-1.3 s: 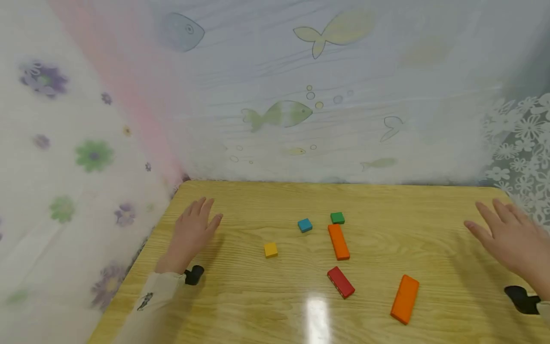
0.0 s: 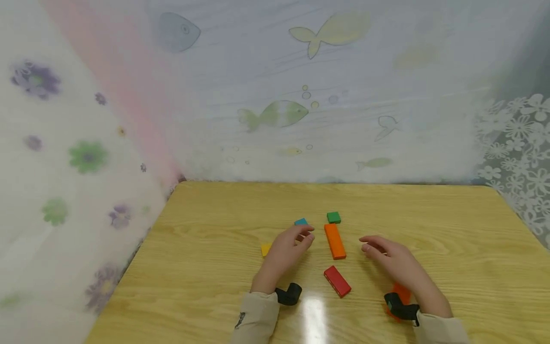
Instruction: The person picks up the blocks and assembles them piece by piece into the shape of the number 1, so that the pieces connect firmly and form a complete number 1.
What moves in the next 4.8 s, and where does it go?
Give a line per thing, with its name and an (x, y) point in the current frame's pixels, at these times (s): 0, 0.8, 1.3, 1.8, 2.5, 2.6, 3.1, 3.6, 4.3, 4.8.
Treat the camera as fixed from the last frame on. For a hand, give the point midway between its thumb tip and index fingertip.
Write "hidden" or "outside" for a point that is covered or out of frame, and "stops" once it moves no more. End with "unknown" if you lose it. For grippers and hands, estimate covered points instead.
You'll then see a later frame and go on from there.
long orange block: (335, 241) (335, 241) (335, 240) (332, 240) (327, 250) (328, 254) (329, 281) (328, 284) (326, 293) (326, 296)
red block: (337, 281) (337, 281) (337, 283) (337, 281) (346, 273) (348, 269) (352, 259) (341, 257) (332, 267) (327, 271)
left hand: (312, 233) (340, 249) (342, 252) (337, 253) (319, 256) (320, 257) (318, 281) (317, 279) (311, 291) (310, 295)
right hand: (359, 243) (330, 273) (328, 281) (331, 275) (338, 266) (340, 263) (345, 252) (335, 251) (326, 261) (321, 266)

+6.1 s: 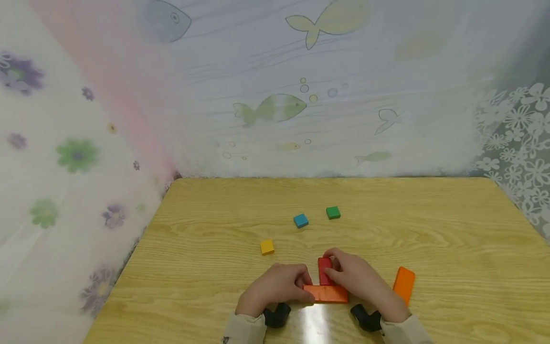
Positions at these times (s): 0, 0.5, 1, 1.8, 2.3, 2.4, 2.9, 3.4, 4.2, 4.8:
right hand: (321, 265) (321, 265) (321, 265) (333, 256) (348, 249) (351, 247) (371, 242) (387, 246) (398, 259) (392, 266)

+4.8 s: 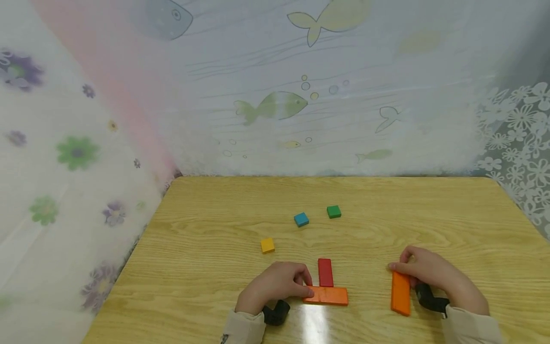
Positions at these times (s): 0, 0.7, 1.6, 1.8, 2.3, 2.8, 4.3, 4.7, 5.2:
long orange block: (400, 290) (395, 281) (377, 267) (373, 266) (360, 251) (347, 237) (333, 234) (330, 235) (328, 236)
right hand: (393, 266) (382, 263) (368, 249) (364, 248) (353, 235) (343, 224) (329, 220) (326, 221) (323, 222)

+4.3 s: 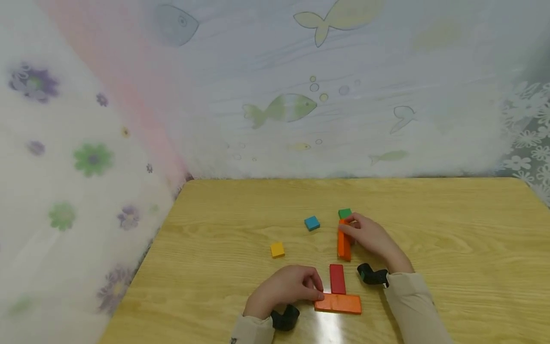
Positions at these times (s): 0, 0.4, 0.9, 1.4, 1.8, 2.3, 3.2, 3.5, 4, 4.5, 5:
long orange block: (345, 240) (342, 240) (339, 242) (338, 243) (336, 244) stops
right hand: (340, 224) (338, 225) (334, 226) (332, 227) (330, 228) stops

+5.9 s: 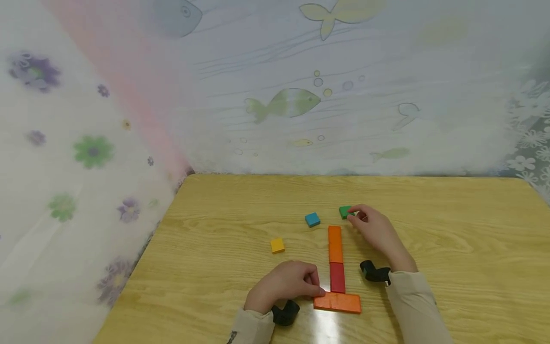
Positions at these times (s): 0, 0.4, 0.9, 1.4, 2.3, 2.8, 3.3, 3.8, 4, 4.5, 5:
small green block: (346, 212) (346, 212) (347, 212) (345, 212) (339, 214) (336, 215) stops
right hand: (345, 215) (350, 211) (347, 209) (343, 207) (337, 210) (333, 212) stops

